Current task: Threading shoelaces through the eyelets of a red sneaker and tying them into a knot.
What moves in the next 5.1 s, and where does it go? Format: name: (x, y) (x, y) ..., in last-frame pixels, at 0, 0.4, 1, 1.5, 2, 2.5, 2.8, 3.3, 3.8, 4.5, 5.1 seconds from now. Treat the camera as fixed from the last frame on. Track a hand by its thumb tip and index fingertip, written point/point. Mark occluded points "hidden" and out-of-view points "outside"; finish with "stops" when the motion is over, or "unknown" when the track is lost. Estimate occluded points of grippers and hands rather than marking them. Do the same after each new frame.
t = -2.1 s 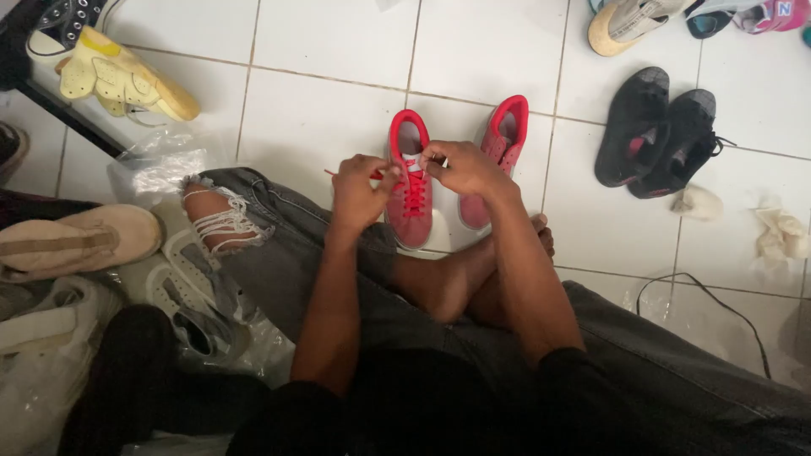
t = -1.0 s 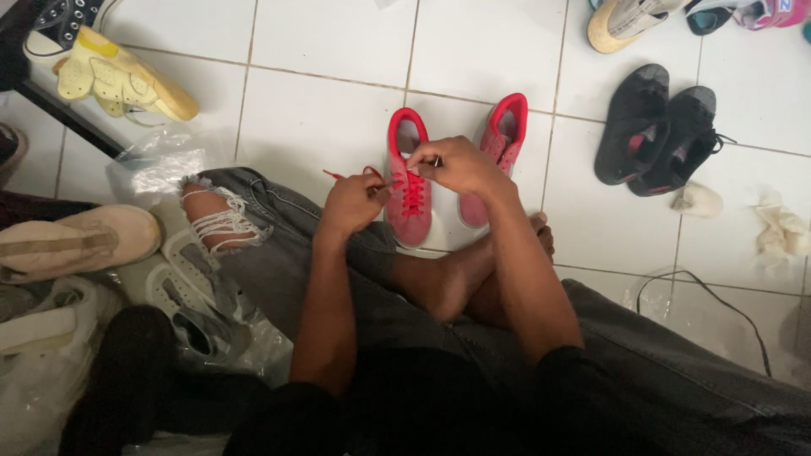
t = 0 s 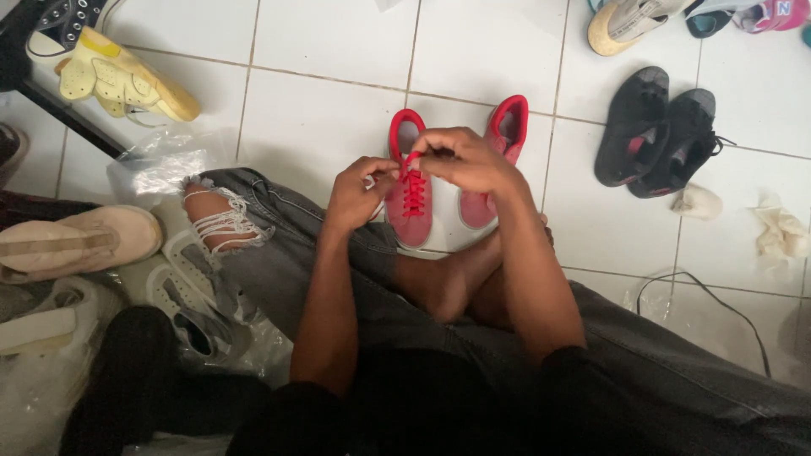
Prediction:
left hand: (395, 178)/(398, 166) (419, 186)/(423, 177) (415, 186)/(415, 176) (416, 180)/(422, 170) (398, 171)/(404, 173) (398, 171)/(405, 175) (428, 192)/(427, 166) (386, 170)/(386, 171) (415, 169)/(419, 153) (418, 180)/(414, 152) (414, 173)/(420, 164)
right hand: (415, 165)/(418, 167) (427, 160)/(450, 173) (415, 183)/(418, 177) (432, 176)/(434, 175) (434, 175)/(433, 179) (445, 178)/(444, 183) (428, 181)/(428, 186) (460, 163)/(459, 168) (436, 170)/(434, 173) (438, 176)/(437, 176) (428, 159)/(434, 166)

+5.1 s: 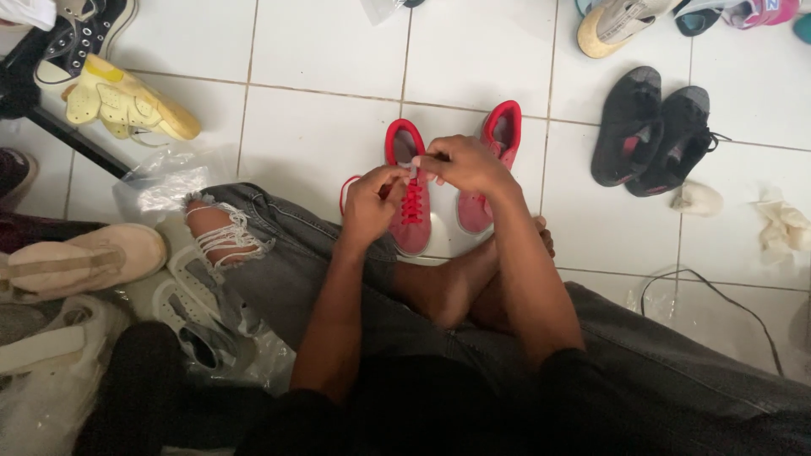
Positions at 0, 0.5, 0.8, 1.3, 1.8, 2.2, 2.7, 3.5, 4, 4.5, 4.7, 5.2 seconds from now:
left hand: (407, 180)/(412, 172) (402, 192)/(407, 189) (405, 192)/(410, 189) (407, 189)/(414, 185) (408, 185)/(414, 179) stops
right hand: (419, 166)/(426, 172) (417, 174)/(433, 185) (419, 176)/(429, 179) (419, 177)/(427, 179) (416, 176)/(427, 178) (416, 176)/(426, 178) (420, 175)/(428, 177) (419, 174)/(430, 179) (419, 177)/(427, 180) (431, 186)/(431, 188) (432, 185)/(444, 187) (455, 171)/(462, 177)

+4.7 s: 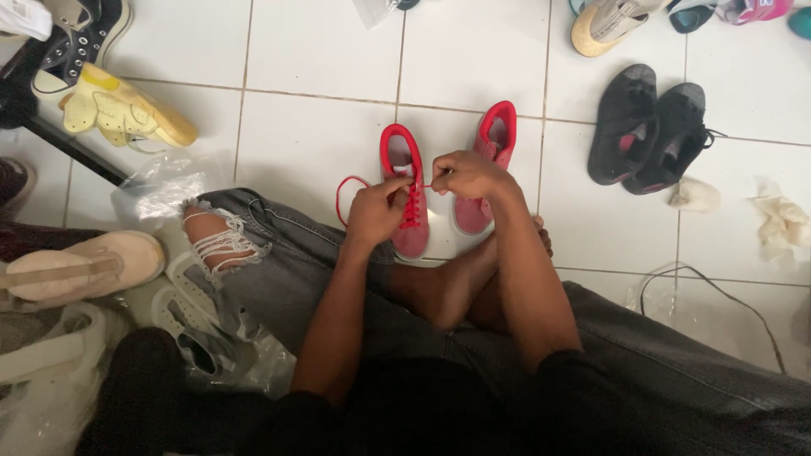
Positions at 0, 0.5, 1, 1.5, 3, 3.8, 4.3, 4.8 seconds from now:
red sneaker: (405, 191) (405, 191) (406, 191) (406, 191) (426, 195) (415, 190) stops
red shoelace: (413, 203) (414, 199) (416, 197) (413, 202) (429, 200) (415, 198) stops
left hand: (407, 189)/(416, 182) (404, 191)/(415, 182) (408, 192)/(417, 181) (409, 189)/(417, 181) (400, 189)/(406, 178) (392, 186)/(394, 185) stops
right hand: (427, 187)/(440, 190) (450, 174)/(458, 180) (444, 141)/(443, 144) (423, 194)/(427, 193) (457, 174)/(467, 176) (450, 200)/(449, 199) (438, 195)/(438, 189) (442, 196)/(445, 198)

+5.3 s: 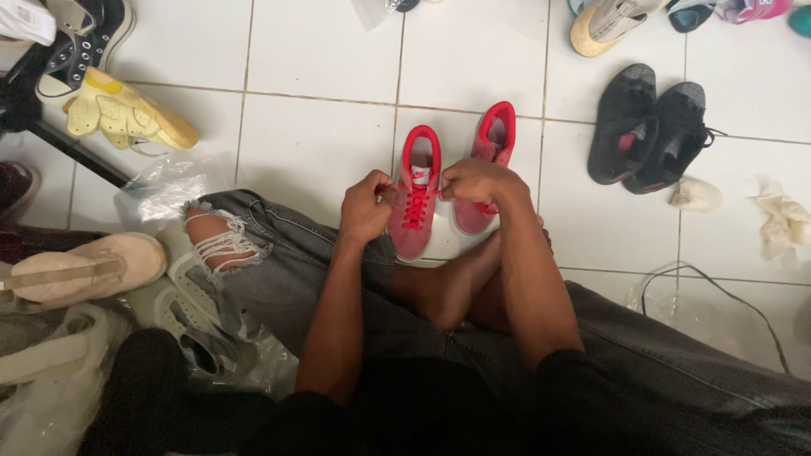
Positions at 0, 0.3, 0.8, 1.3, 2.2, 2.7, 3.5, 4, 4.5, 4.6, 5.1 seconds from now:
left hand: (393, 189)/(392, 188) (393, 190)/(392, 188) (431, 198)/(433, 184) (423, 192)/(429, 186) (355, 163)/(362, 169) (408, 174)/(412, 167) (383, 164)/(388, 162) (414, 182)/(417, 172) (400, 183)/(402, 173) stops
right hand: (445, 197)/(449, 201) (444, 199)/(447, 203) (443, 189)/(446, 201) (425, 190)/(424, 210) (412, 176)/(411, 176) (409, 185)/(408, 182) (448, 191)/(445, 189) (416, 165)/(409, 159) (427, 176)/(424, 175) (427, 179)/(424, 178) (421, 178)/(415, 174)

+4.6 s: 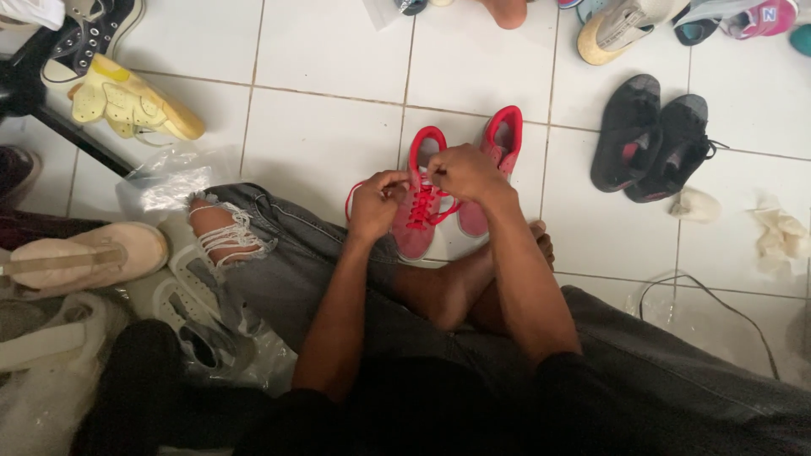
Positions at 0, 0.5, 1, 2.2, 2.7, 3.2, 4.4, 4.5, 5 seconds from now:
left hand: (407, 187)/(410, 176) (408, 189)/(411, 179) (407, 190)/(411, 180) (408, 187)/(410, 180) (396, 184)/(401, 180) (383, 175)/(387, 175) (409, 192)/(404, 185) stops
right hand: (433, 181)/(431, 180) (428, 180)/(421, 176) (425, 181)/(418, 181) (419, 186)/(419, 182) (423, 180)/(429, 190) (415, 180)/(422, 190) (422, 198)/(424, 194) stops

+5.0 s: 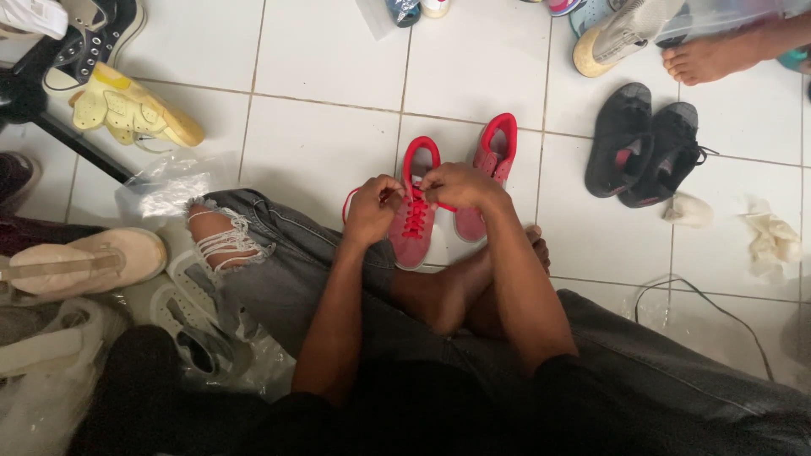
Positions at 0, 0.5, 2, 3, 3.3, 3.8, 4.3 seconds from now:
red shoelace: (416, 209) (414, 206) (413, 209) (407, 196) (405, 193) (402, 204) (415, 197)
left hand: (403, 194)/(401, 190) (388, 185)/(392, 185) (409, 198)/(401, 186) (372, 181)/(377, 178) (360, 177)/(362, 164) (390, 183)/(398, 199) (419, 186)/(419, 167)
right hand: (425, 201)/(421, 199) (423, 188)/(425, 197) (412, 192)/(414, 190) (417, 182)/(415, 180) (414, 177)/(410, 173) (402, 193)/(394, 184) (416, 161)/(417, 157)

